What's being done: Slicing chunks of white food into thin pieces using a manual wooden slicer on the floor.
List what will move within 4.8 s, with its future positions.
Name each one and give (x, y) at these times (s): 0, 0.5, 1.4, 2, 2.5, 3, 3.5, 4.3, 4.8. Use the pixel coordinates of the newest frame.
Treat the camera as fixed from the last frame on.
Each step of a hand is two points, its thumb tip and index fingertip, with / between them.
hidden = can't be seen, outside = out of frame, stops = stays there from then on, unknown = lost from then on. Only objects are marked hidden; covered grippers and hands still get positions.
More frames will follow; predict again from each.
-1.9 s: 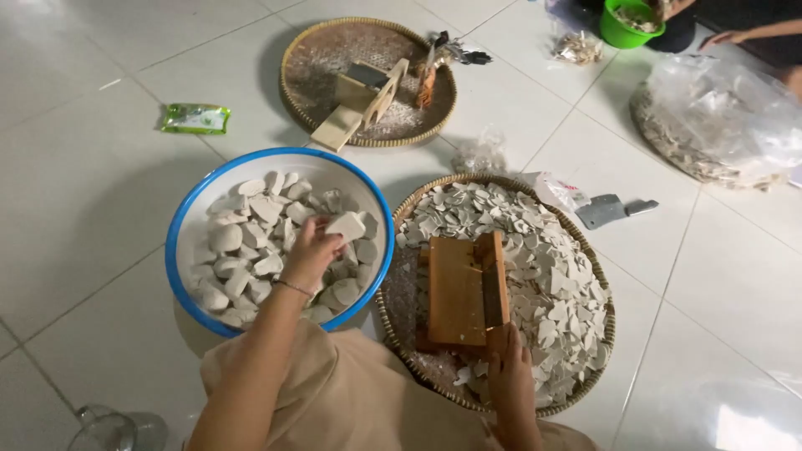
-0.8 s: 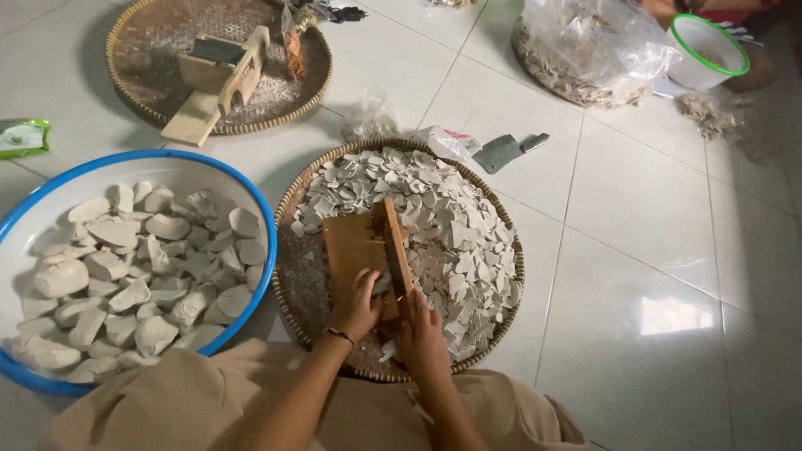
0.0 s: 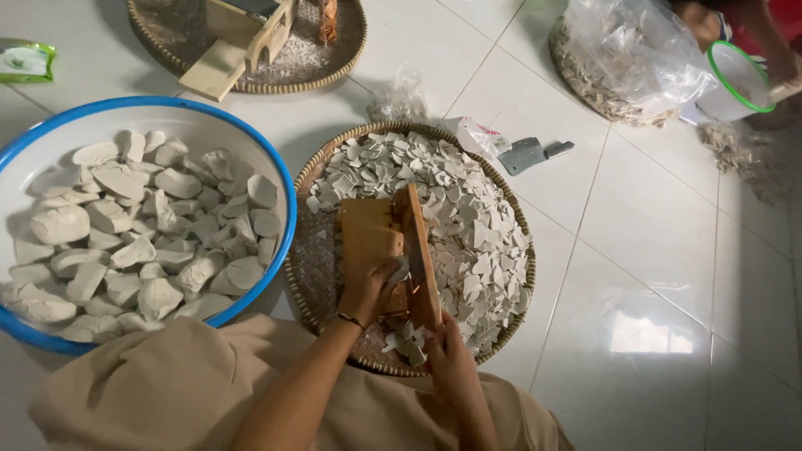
right hand: (431, 336)/(436, 317) (441, 315)/(460, 287) (398, 309)/(432, 272) (422, 316)/(455, 287) (428, 318)/(456, 280) (431, 320)/(448, 275) (426, 317)/(438, 279) (419, 323)/(433, 288) (433, 317)/(446, 283)

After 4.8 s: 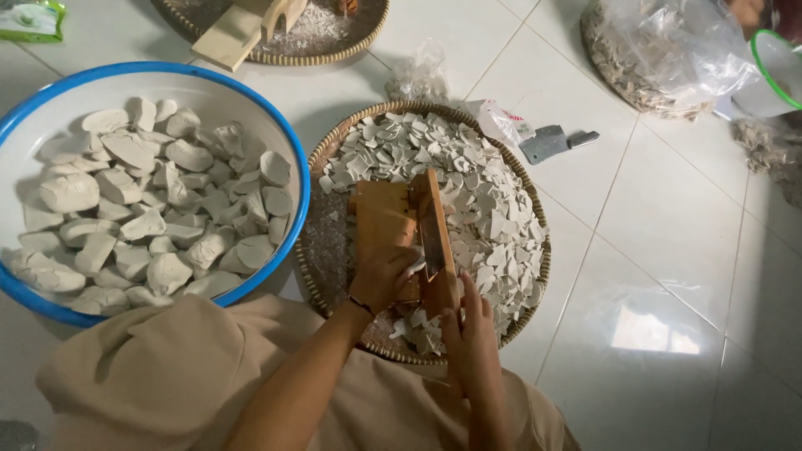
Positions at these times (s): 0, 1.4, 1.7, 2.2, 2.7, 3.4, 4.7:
left hand: (417, 265)/(420, 254) (414, 270)/(423, 253) (415, 267)/(423, 252) (418, 266)/(423, 256) (415, 267)/(425, 255) (401, 270)/(415, 267) (418, 270)/(421, 250)
right hand: (449, 311)/(464, 276) (435, 324)/(447, 288) (434, 321)/(446, 290) (449, 318)/(469, 277) (449, 317)/(463, 281) (435, 332)/(453, 292) (424, 308)/(462, 260)

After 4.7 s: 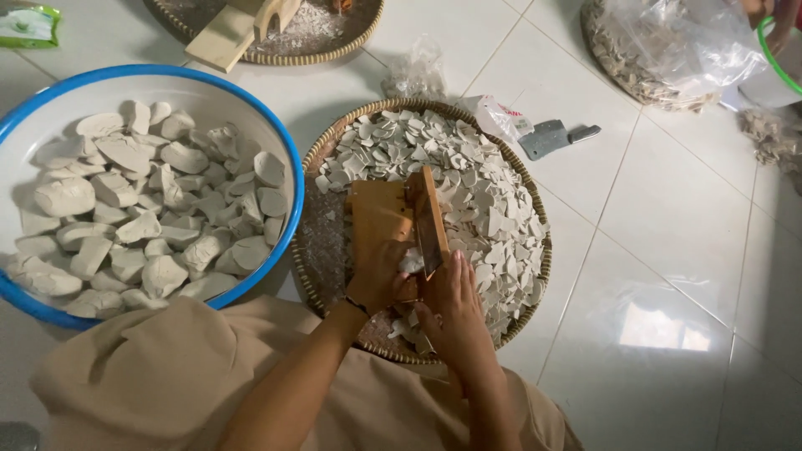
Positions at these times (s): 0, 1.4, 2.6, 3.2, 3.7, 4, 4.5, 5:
left hand: (412, 268)/(416, 248) (405, 269)/(407, 250) (407, 269)/(411, 260) (412, 267)/(415, 260) (409, 268)/(408, 267) (408, 271)/(404, 266) (398, 265)/(394, 277) (407, 270)/(414, 260)
right hand: (417, 307)/(455, 257) (426, 305)/(467, 276) (437, 314)/(476, 266) (408, 321)/(457, 273) (408, 318)/(436, 279) (429, 311)/(473, 281) (450, 316)/(469, 292) (466, 324)/(487, 287)

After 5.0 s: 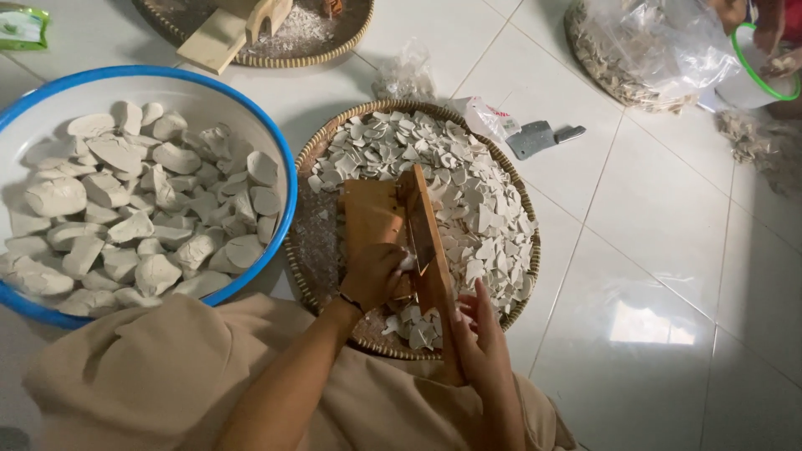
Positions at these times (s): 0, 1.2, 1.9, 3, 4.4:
right hand: (457, 315)/(476, 279) (391, 354)/(419, 299) (425, 334)/(443, 308) (408, 343)/(451, 293) (415, 344)/(441, 295)

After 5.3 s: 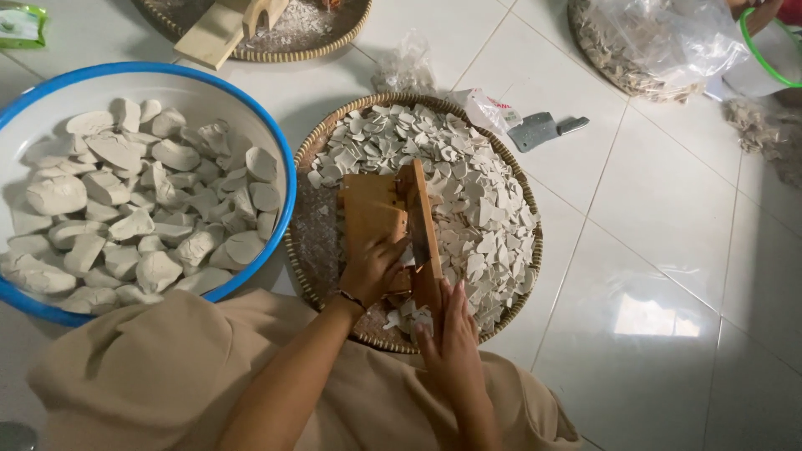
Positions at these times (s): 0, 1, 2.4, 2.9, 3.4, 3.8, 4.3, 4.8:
left hand: (405, 260)/(410, 236) (394, 257)/(403, 239) (406, 258)/(408, 254) (403, 261)/(400, 259) (408, 265)/(398, 260) (404, 261)/(406, 255) (400, 256)/(398, 242) (396, 260)/(395, 258)
right hand: (416, 324)/(451, 282) (406, 328)/(437, 289) (427, 331)/(424, 337) (423, 329)/(426, 337) (421, 331)/(420, 340) (433, 329)/(427, 339) (426, 330)/(427, 334) (421, 332)/(427, 332)

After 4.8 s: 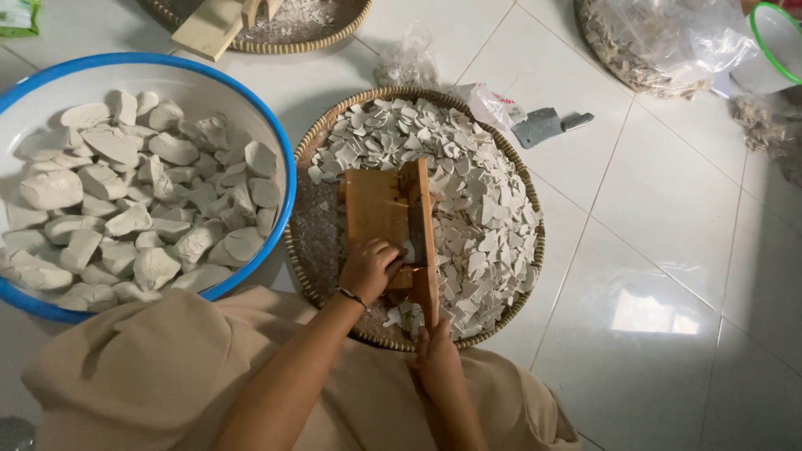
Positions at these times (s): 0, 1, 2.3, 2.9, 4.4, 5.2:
right hand: (422, 331)/(429, 331) (446, 331)/(448, 304) (414, 341)/(436, 324) (435, 334)/(442, 302) (411, 357)/(429, 341) (430, 340)/(432, 322)

